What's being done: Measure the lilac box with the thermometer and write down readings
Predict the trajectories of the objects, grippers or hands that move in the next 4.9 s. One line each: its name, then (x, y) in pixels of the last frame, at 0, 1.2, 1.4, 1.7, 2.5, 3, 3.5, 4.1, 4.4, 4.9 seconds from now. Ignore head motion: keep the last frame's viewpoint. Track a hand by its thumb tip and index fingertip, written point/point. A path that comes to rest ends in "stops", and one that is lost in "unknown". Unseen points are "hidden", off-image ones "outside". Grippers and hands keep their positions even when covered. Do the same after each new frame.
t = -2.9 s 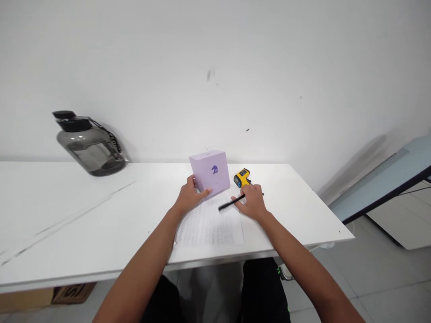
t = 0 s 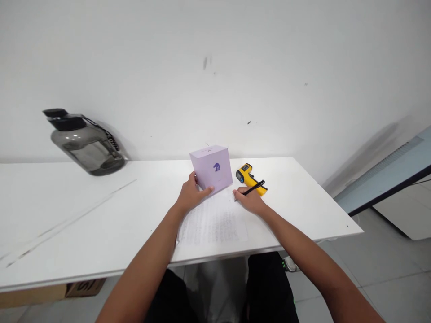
yellow infrared thermometer: (249, 179) (248, 176) (247, 178) (247, 172) (233, 180) (234, 176) (237, 177) (242, 178) (247, 177) (248, 180)
black pen: (250, 190) (223, 204) stops
left hand: (213, 187)/(200, 173) (215, 190)/(199, 171) (215, 190)/(198, 170) (215, 189)/(191, 166) (215, 190)/(198, 170) stops
right hand: (234, 191)/(238, 201) (244, 181)/(249, 173) (243, 184)/(252, 178) (244, 177)/(244, 183) (229, 194)/(232, 189) (230, 189)/(237, 173) (235, 186)/(240, 170) (243, 182)/(251, 169) (245, 181)/(249, 173) (237, 188)/(230, 187)

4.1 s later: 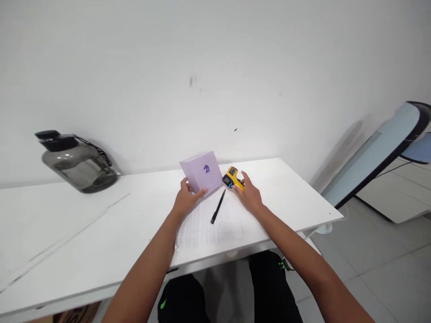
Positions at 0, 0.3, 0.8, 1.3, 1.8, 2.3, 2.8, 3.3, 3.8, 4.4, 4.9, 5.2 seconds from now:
black pen: (218, 206) (218, 206) (218, 206) (223, 184) (243, 197) (240, 195) (241, 194) (242, 193) (242, 193) (244, 195) (214, 204) (212, 203)
left hand: (205, 189)/(189, 178) (205, 189)/(188, 177) (206, 190)/(190, 178) (206, 191)/(189, 178) (208, 192)/(190, 177) (211, 197)/(195, 180) stops
right hand: (235, 185)/(241, 171) (237, 184)/(240, 175) (231, 191)/(223, 191) (232, 192)/(230, 192) (225, 196)/(227, 203) (226, 198)/(232, 207) (227, 197)/(234, 207) (227, 196)/(234, 206) (227, 195)/(236, 204) (226, 193)/(230, 199) (231, 193)/(225, 190) (235, 187)/(241, 178)

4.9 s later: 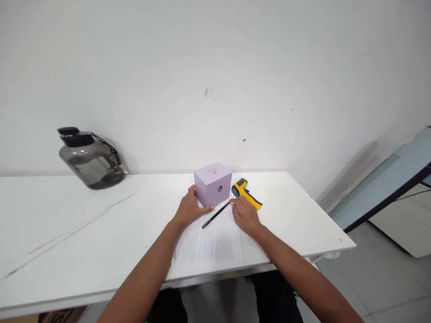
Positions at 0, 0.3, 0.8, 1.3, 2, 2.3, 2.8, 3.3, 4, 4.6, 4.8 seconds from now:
yellow infrared thermometer: (245, 194) (242, 192) (241, 193) (246, 188) (233, 196) (234, 194) (241, 194) (245, 197) stops
black pen: (216, 214) (214, 213) (214, 213) (214, 213) (214, 213) (214, 213) (214, 213) (211, 216) (246, 210) (243, 208) (243, 208)
left hand: (213, 207)/(198, 186) (212, 207)/(198, 185) (212, 206)/(197, 186) (212, 206)/(197, 186) (212, 204)/(198, 185) (211, 202)/(196, 184) (209, 198)/(193, 183) stops
right hand: (235, 204)/(229, 201) (239, 199)/(246, 190) (240, 199)/(247, 194) (239, 196)/(241, 193) (227, 214)/(230, 207) (227, 209)/(229, 199) (240, 198)/(243, 193) (228, 208)/(222, 207) (229, 204)/(230, 212) (228, 209)/(236, 218) (227, 211)/(238, 218)

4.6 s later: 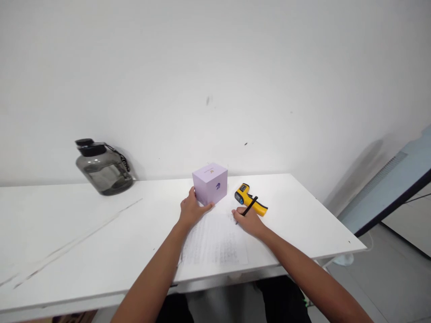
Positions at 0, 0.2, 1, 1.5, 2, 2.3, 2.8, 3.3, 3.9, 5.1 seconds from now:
yellow infrared thermometer: (249, 199) (249, 199) (249, 199) (249, 199) (249, 199) (249, 199) (244, 196) (247, 196) (236, 196) (244, 190)
black pen: (247, 210) (247, 210) (248, 209) (249, 208) (249, 212) (235, 225) (224, 228) stops
left hand: (213, 203)/(195, 187) (213, 203)/(195, 187) (213, 203)/(195, 187) (214, 204)/(196, 187) (214, 203)/(197, 187) (214, 204)/(197, 187) (211, 198)/(199, 188) (212, 201)/(204, 188) (217, 205)/(206, 193) (212, 199)/(201, 191)
right hand: (232, 211)/(241, 220) (232, 214)/(242, 220) (233, 211)/(244, 218) (234, 210)/(246, 217) (232, 209)/(237, 219) (236, 216)/(226, 211) (245, 201)/(244, 194) (243, 202)/(252, 199) (240, 200)/(236, 206) (240, 197)/(245, 190)

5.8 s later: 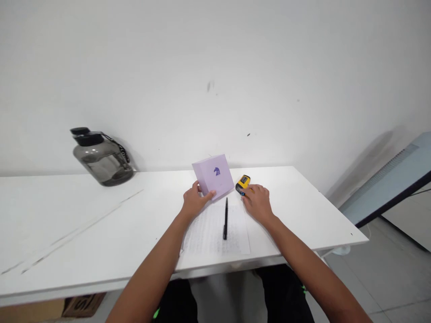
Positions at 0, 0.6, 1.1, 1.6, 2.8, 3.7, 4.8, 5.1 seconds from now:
lilac box: (213, 178) (213, 177) (206, 175) (204, 175) (202, 174) (203, 174) (204, 175) (210, 178)
black pen: (226, 219) (225, 222) (246, 212) (253, 204) (251, 200) (251, 199) (225, 215) (225, 215)
left hand: (214, 191)/(203, 183) (213, 190)/(203, 183) (211, 188)/(194, 180) (211, 188)/(192, 179) (209, 191)/(188, 180) (209, 191)/(190, 180) (210, 188)/(193, 180) (211, 191)/(200, 182)
right hand: (244, 197)/(240, 192) (235, 210)/(230, 211) (235, 202)/(242, 211) (234, 203)/(237, 210) (235, 202)/(239, 212) (236, 201)/(239, 210) (242, 201)/(239, 189) (249, 195)/(254, 184)

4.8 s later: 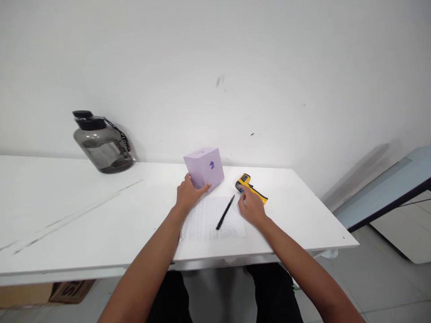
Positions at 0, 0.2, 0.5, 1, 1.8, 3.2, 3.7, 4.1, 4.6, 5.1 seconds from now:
lilac box: (205, 170) (211, 174) (212, 174) stops
yellow infrared thermometer: (249, 189) (247, 187) (248, 184) (235, 189) (234, 188) (246, 184) (246, 184) (250, 190) stops
black pen: (225, 213) (225, 213) (225, 213) (225, 213) (225, 213) (225, 213) (225, 213) (220, 201) (251, 209) (250, 199)
left hand: (210, 184)/(193, 175) (211, 186)/(200, 176) (211, 186)/(202, 177) unknown
right hand: (241, 198)/(239, 186) (248, 194)/(253, 183) (247, 192)/(256, 180) (231, 202)/(233, 196) (230, 201)/(234, 195) (249, 194)/(250, 185) (241, 197)/(237, 190) (233, 200)/(230, 201) (236, 197)/(240, 208) (233, 199)/(240, 209)

